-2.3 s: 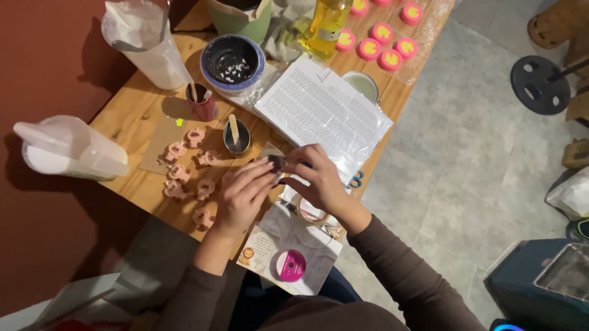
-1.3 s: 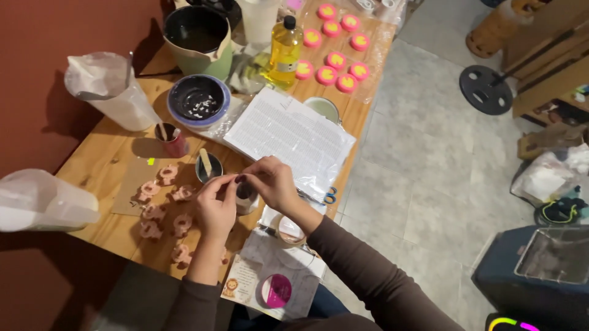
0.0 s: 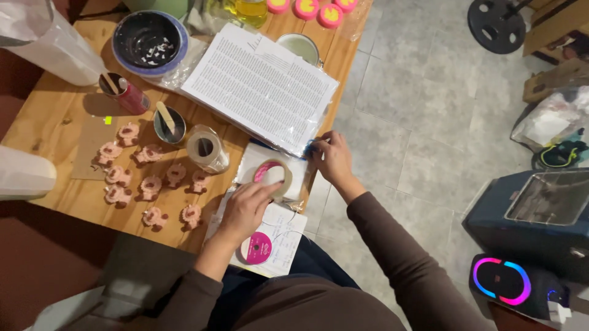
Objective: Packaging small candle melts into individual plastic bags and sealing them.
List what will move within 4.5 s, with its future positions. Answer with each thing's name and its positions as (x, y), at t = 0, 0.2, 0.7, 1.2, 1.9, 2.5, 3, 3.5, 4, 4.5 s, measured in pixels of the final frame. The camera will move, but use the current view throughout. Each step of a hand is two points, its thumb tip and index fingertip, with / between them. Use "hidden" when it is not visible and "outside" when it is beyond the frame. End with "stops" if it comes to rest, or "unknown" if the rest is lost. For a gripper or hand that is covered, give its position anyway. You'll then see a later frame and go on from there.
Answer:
tape roll with pink core: (272, 177) (265, 179) (277, 185) (279, 189) (264, 251) (267, 326) outside outside (260, 311) (256, 311)
blue-handled scissors: (312, 148) (314, 143) (322, 197) (313, 174) (299, 254) (326, 283) (314, 288) (296, 275) (288, 272) (283, 255)
left hand: (268, 197)/(278, 186) (265, 198)/(270, 180) (267, 195)/(265, 189) (250, 200)/(250, 193) (255, 214)/(256, 213) (271, 290)/(266, 284) (261, 306)/(264, 296) (266, 294)/(264, 286) (273, 309)/(255, 265) (265, 296)/(254, 279)
right hand: (314, 153)/(314, 146) (315, 154)/(318, 151) (338, 205)/(336, 199) (307, 185)/(303, 184) (293, 261)/(298, 251) (353, 300)/(344, 280) (341, 312)/(335, 281) (283, 291)/(295, 276) (280, 283)/(291, 269) (277, 267)/(288, 254)

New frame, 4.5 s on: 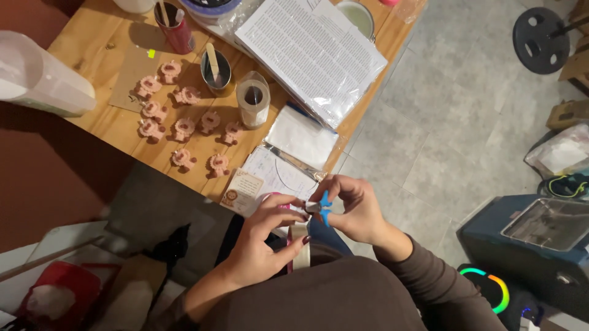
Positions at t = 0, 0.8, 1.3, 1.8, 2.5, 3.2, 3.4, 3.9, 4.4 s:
tape roll with pink core: (299, 248) (296, 254) (296, 254) (301, 251) (314, 246) (305, 243) (306, 247) (295, 249) (299, 250)
blue-handled scissors: (321, 208) (336, 223) (337, 221) (344, 181) (392, 143) (402, 130) (337, 212) (313, 206) (306, 211)
left hand: (304, 239)/(298, 220) (300, 234)/(308, 212) (300, 237)/(309, 203) (305, 240)/(311, 192) (312, 233)/(318, 186) (305, 233)/(304, 186) (306, 230)/(301, 180) (298, 241)/(294, 195) (302, 242)/(300, 222)
right hand: (316, 216)/(330, 207) (351, 245)/(366, 221) (352, 233)/(370, 220) (321, 205)/(320, 183) (378, 147)/(381, 150) (390, 132)/(393, 141) (326, 225)/(340, 213) (308, 220)/(320, 211) (317, 214)/(327, 203)

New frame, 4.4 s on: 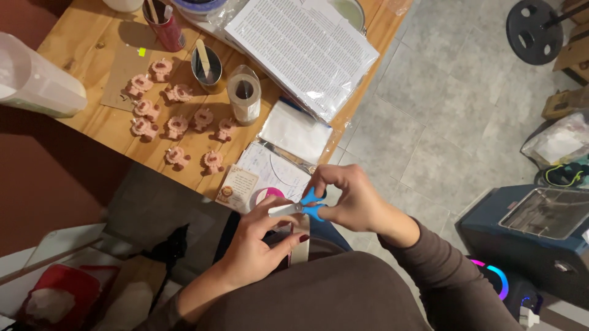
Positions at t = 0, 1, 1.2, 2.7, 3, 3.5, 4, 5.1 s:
tape roll with pink core: (299, 245) (297, 244) (296, 244) (301, 244) (302, 245) (302, 236) (291, 228) (296, 133)
blue-handled scissors: (305, 206) (334, 224) (335, 224) (337, 226) (342, 233) (355, 236) (318, 198) (299, 153)
left hand: (302, 237)/(299, 217) (303, 236)/(308, 214) (301, 234)/(305, 214) (309, 229)/(312, 201) (309, 235)/(314, 203) (307, 232)/(309, 196) (289, 208)/(278, 169) (254, 178)/(241, 142)
right hand: (316, 209)/(325, 197) (349, 245)/(365, 221) (352, 245)/(367, 220) (356, 236)/(356, 243) (361, 254)/(367, 245) (368, 262)/(372, 234) (305, 216)/(306, 203) (307, 151)/(310, 143)

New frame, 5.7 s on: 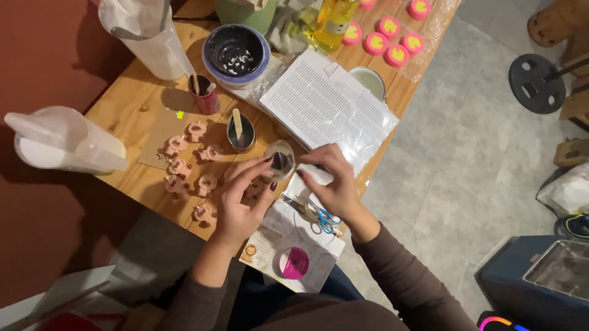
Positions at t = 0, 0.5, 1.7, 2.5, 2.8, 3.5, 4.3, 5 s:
left hand: (271, 185)/(267, 160) (264, 187)/(260, 145) (260, 167)/(269, 153) (273, 166)/(272, 150) (272, 165)/(272, 150) (274, 165)/(275, 147) (274, 164)/(275, 147) (277, 171)/(275, 146)
right hand: (300, 173)/(302, 160) (292, 170)/(293, 171) (296, 179)/(295, 146) (287, 163)/(303, 134) (288, 163)/(304, 129) (293, 159)/(289, 161) (287, 156)/(290, 163) (284, 152)/(291, 160)

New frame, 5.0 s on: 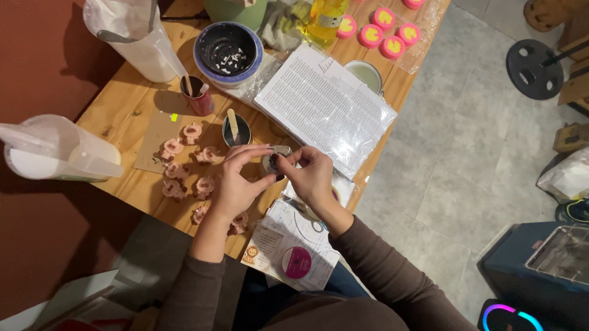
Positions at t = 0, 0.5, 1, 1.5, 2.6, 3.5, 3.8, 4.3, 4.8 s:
piece of clear plastic wrap: (277, 161) (276, 159) (277, 160) (277, 161) (285, 164) (304, 188) (305, 259) outside outside
left hand: (273, 177)/(269, 152) (271, 175)/(268, 151) (275, 174)/(268, 151) (272, 175)/(266, 152) (291, 176)/(283, 136) (265, 174)/(272, 163) (253, 271)/(250, 276) outside outside
right hand: (280, 157)/(287, 165) (279, 161)/(287, 165) (279, 154)/(297, 139) (277, 164)/(292, 143) (315, 178)/(308, 173) (321, 199)/(311, 197) (377, 248)/(350, 223) outside outside

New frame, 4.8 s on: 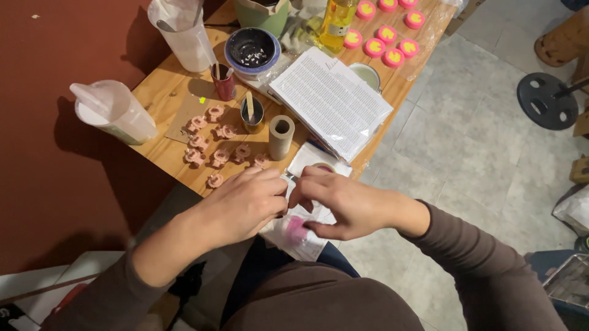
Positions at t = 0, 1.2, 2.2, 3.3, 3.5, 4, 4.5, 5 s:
piece of clear plastic wrap: (291, 225) (274, 209) (262, 185) (282, 165) (282, 165) (282, 165) (297, 174) (288, 177)
peach lion-shaped candle: (246, 189) (246, 189) (246, 189) (274, 192) (281, 193) (327, 171) (339, 182) (323, 176)
left hand: (276, 217)/(275, 213) (262, 220)/(260, 213) (238, 197)/(227, 186) (273, 201)/(242, 181) (280, 203)/(248, 177) (280, 181)/(272, 156) (296, 199)/(281, 159) (278, 202)/(266, 178)
right hand: (311, 227)/(297, 209) (294, 222)/(294, 217) (295, 187)/(292, 186) (290, 188)/(277, 154) (292, 198)/(275, 168) (332, 173)/(325, 154) (340, 182)/(343, 173) (325, 179)/(326, 166)

